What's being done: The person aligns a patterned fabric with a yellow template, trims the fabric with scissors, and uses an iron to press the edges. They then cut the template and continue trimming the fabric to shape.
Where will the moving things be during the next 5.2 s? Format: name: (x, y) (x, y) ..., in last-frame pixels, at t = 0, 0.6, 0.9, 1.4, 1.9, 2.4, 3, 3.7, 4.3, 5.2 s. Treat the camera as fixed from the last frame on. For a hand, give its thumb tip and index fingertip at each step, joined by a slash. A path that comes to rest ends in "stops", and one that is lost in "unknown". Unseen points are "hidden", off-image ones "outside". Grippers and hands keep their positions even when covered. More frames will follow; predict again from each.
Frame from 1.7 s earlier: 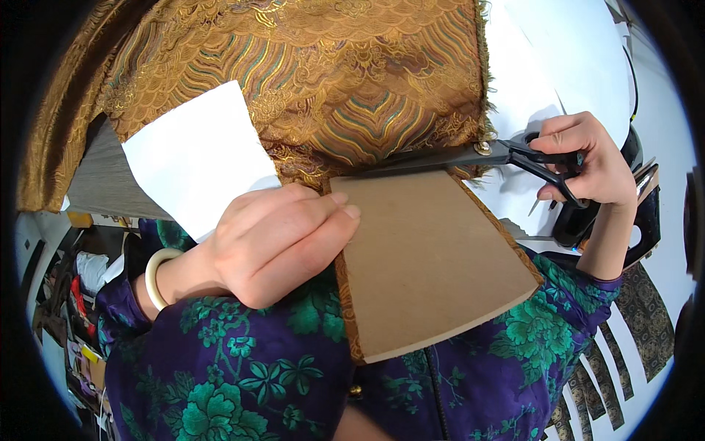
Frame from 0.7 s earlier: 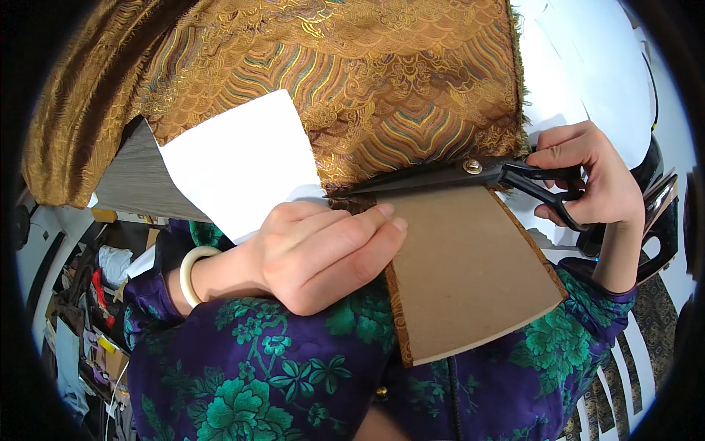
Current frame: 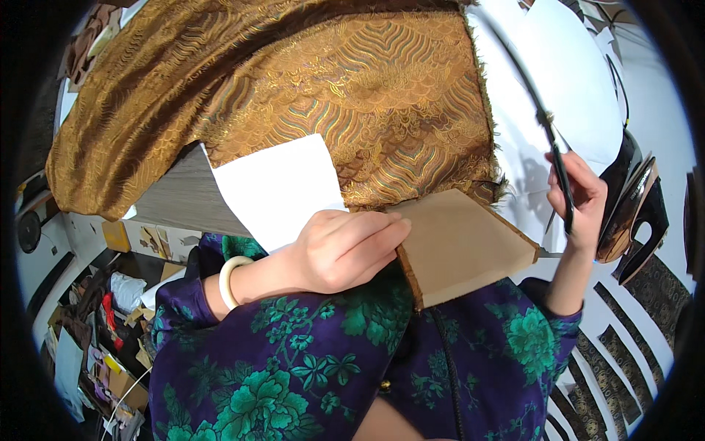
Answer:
black tailor scissors: (545, 123) (564, 160) stops
yellow and tan trapezoid template board: (463, 245) (475, 210) (465, 155) (412, 134) (428, 149) (427, 179) (424, 181) (426, 207) (338, 218) (254, 171)
small strip of gold patterned fabric: hidden hidden (462, 196) (462, 196) (503, 195) (526, 172) (493, 158) (511, 167) (543, 222) (513, 195)
left hand: (387, 246)/(402, 222) (404, 229)/(416, 212) (428, 195)/(410, 184) (388, 145)/(384, 148) (375, 137)/(386, 141) (371, 176)/(397, 190) (369, 186)/(382, 172) (430, 221)/(438, 229) (298, 217)/(274, 184) (177, 181)/(172, 118)
right hand: (541, 195)/(551, 151) (537, 206)/(550, 192) (496, 209)/(500, 198) (434, 218)/(454, 195) (481, 207)/(489, 201) (506, 174)/(516, 159) (477, 161)/(493, 144) (516, 173)/(492, 161) (562, 219)/(550, 193) (516, 197)/(502, 172)

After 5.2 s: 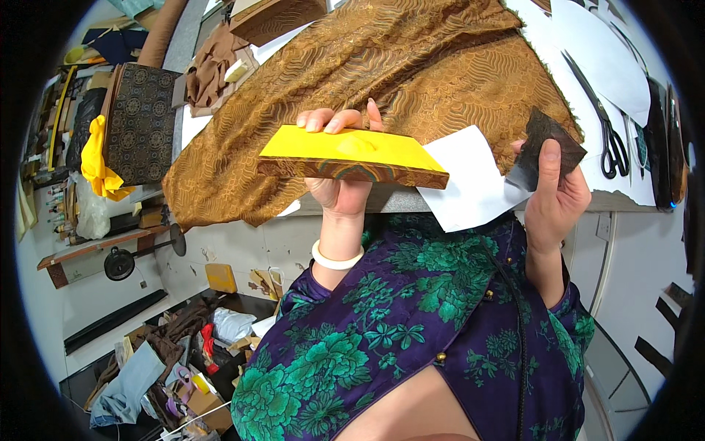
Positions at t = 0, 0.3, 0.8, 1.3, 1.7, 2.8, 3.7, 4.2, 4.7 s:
yellow and tan trapezoid template board: (352, 157) (374, 157) (435, 139) hidden hidden (436, 154) hidden hidden hidden
small strip of gold patterned fabric: (545, 149) (548, 151) (544, 143) (445, 160) (473, 154) (529, 141) (464, 144) (461, 139) (459, 144)
left hand: (303, 155)/(299, 126) (324, 162)/(312, 136) (410, 149)/(397, 128) (429, 182)/(410, 145) (433, 148)/(414, 140) (432, 167)/(415, 128) (410, 148)/(402, 124) (418, 143)/(407, 119) (410, 147)/(401, 118)
right hand: (546, 147)/(530, 134) (546, 146)/(529, 138) (535, 142)/(547, 140) (454, 184)/(455, 149) (511, 140)/(523, 97) (573, 122)/(564, 86) (516, 134)/(520, 119) (524, 131)/(520, 126) (530, 135)/(520, 136)

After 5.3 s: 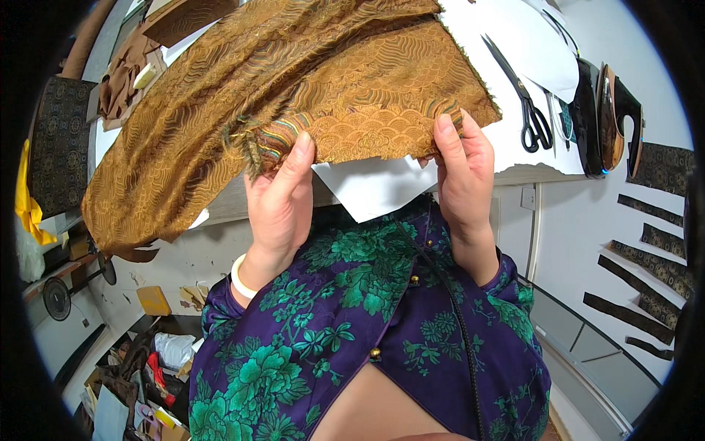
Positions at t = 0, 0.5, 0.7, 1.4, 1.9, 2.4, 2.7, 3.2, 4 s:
small strip of gold patterned fabric: (361, 135) (361, 134) (364, 134) (369, 128) (374, 137) (376, 138) (379, 139) (371, 140) (379, 140)
left hand: (299, 147)/(287, 105) (303, 144)/(289, 103) (313, 144)/(275, 108) (355, 164)/(359, 133) (358, 153)/(356, 134) (361, 155)/(359, 139) (363, 156)/(361, 143) (360, 153)/(317, 108) (358, 152)/(343, 117)
right hand: (441, 119)/(425, 114) (436, 119)/(424, 109) (441, 119)/(471, 92) (380, 155)/(385, 133) (387, 156)/(397, 137) (390, 151)/(404, 131) (392, 152)/(404, 129) (391, 150)/(407, 122) (393, 152)/(417, 117)

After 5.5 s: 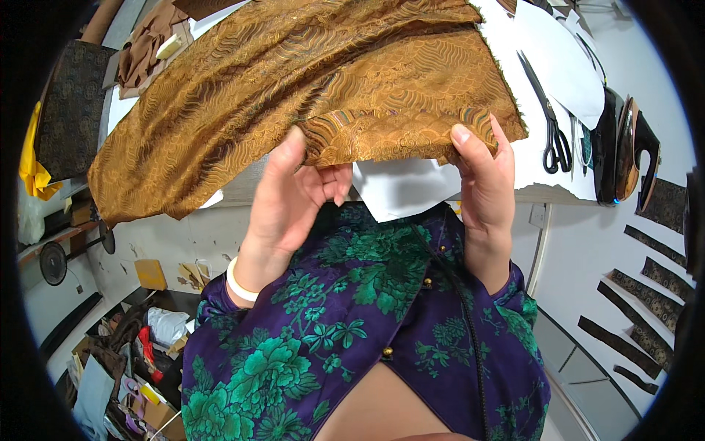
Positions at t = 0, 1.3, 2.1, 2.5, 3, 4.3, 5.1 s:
left hand: (288, 134)/(341, 133) (332, 134)/(344, 145) (330, 132)/(347, 131) (332, 135)/(344, 131) (332, 142)/(340, 146) (329, 132)/(345, 128) (333, 135)/(344, 129)
right hand: (455, 127)/(457, 100) (476, 120)/(459, 125) (478, 123)/(454, 119) (477, 123)/(454, 120) (476, 122)/(455, 126) (475, 125)/(451, 120) (473, 124)/(451, 128)

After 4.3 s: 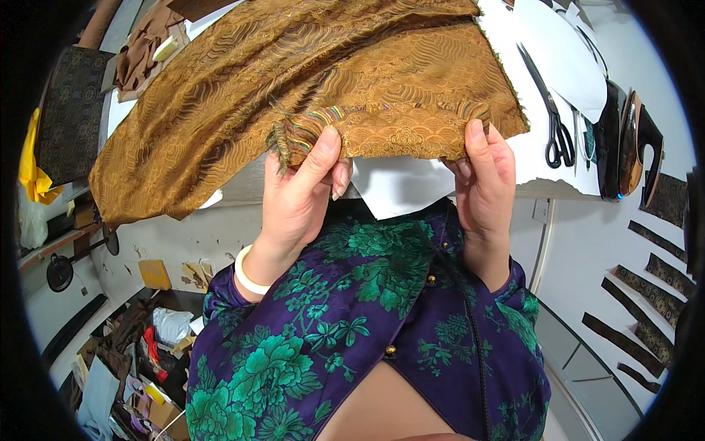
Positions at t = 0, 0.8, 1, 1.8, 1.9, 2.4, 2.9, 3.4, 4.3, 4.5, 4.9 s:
small strip of gold patterned fabric: (391, 132) (394, 131) (392, 131) (394, 132) (399, 130) (406, 132) (411, 131) (412, 134) (413, 135) (416, 136) (424, 135)
black and copper iron: (640, 144) (640, 144) (640, 144) (640, 144) (640, 144) (640, 144) (640, 144) (640, 144) (639, 139) (646, 139) (659, 159)
left hand: (325, 131)/(341, 125) (329, 133)/(341, 126) (331, 137)/(335, 129) (339, 131)/(291, 83) (339, 132)/(329, 86) (337, 154)/(381, 135) (385, 142)/(379, 128) (386, 151)/(387, 123) (387, 149)/(380, 126) (393, 148)/(389, 124) (410, 151)/(402, 126)
right hand: (475, 120)/(450, 115) (473, 119)/(450, 123) (472, 121)/(448, 115) (469, 123)/(467, 112) (469, 121)/(482, 101) (456, 142)/(440, 123) (455, 139)/(440, 121) (443, 139)/(455, 102) (649, 140)/(663, 155) (658, 139)/(665, 152) unknown

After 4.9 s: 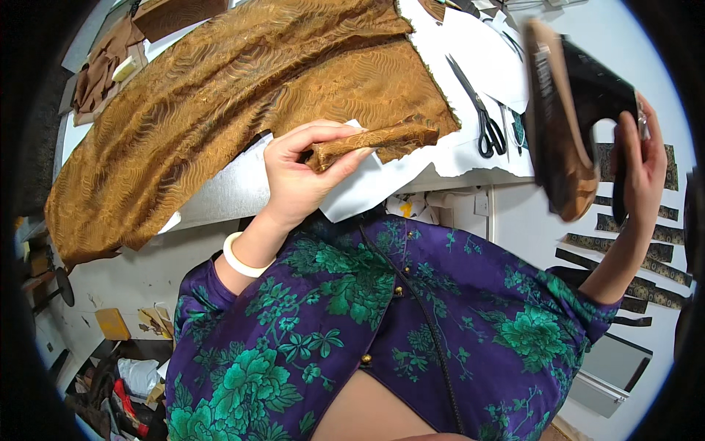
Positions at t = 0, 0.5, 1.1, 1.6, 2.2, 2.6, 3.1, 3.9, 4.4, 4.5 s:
yellow and tan trapezoid template board: (369, 144) (350, 147) (347, 144) (342, 142) (363, 142) (366, 142) (379, 139) (364, 150) (353, 151) (348, 155)
small strip of gold patterned fabric: (372, 139) (350, 142) (347, 140) (340, 140) (364, 135) (368, 136) (382, 133) (363, 146) (354, 148) (347, 154)
black and copper iron: (584, 121) (432, 195) (400, 176) (403, 162) (440, 150) (440, 153) (493, 168) (458, 178) (446, 185) (447, 186)
left hand: (361, 155)/(353, 133) (369, 154)/(361, 132) (366, 147)/(358, 126) (366, 143)/(358, 123) (381, 145)/(371, 124) (378, 147)/(367, 128) (380, 149)/(370, 128) (380, 155)/(371, 133) (374, 157)/(368, 136) (374, 157)/(367, 135)
right hand: (617, 117)/(625, 96) (501, 179)/(505, 115) (480, 161)/(480, 94) (479, 152)/(480, 85) (500, 133)/(504, 78) (498, 140)/(498, 83) (540, 144)/(546, 91) (508, 183)/(513, 119) (490, 176)/(495, 104) (487, 175)/(492, 101)

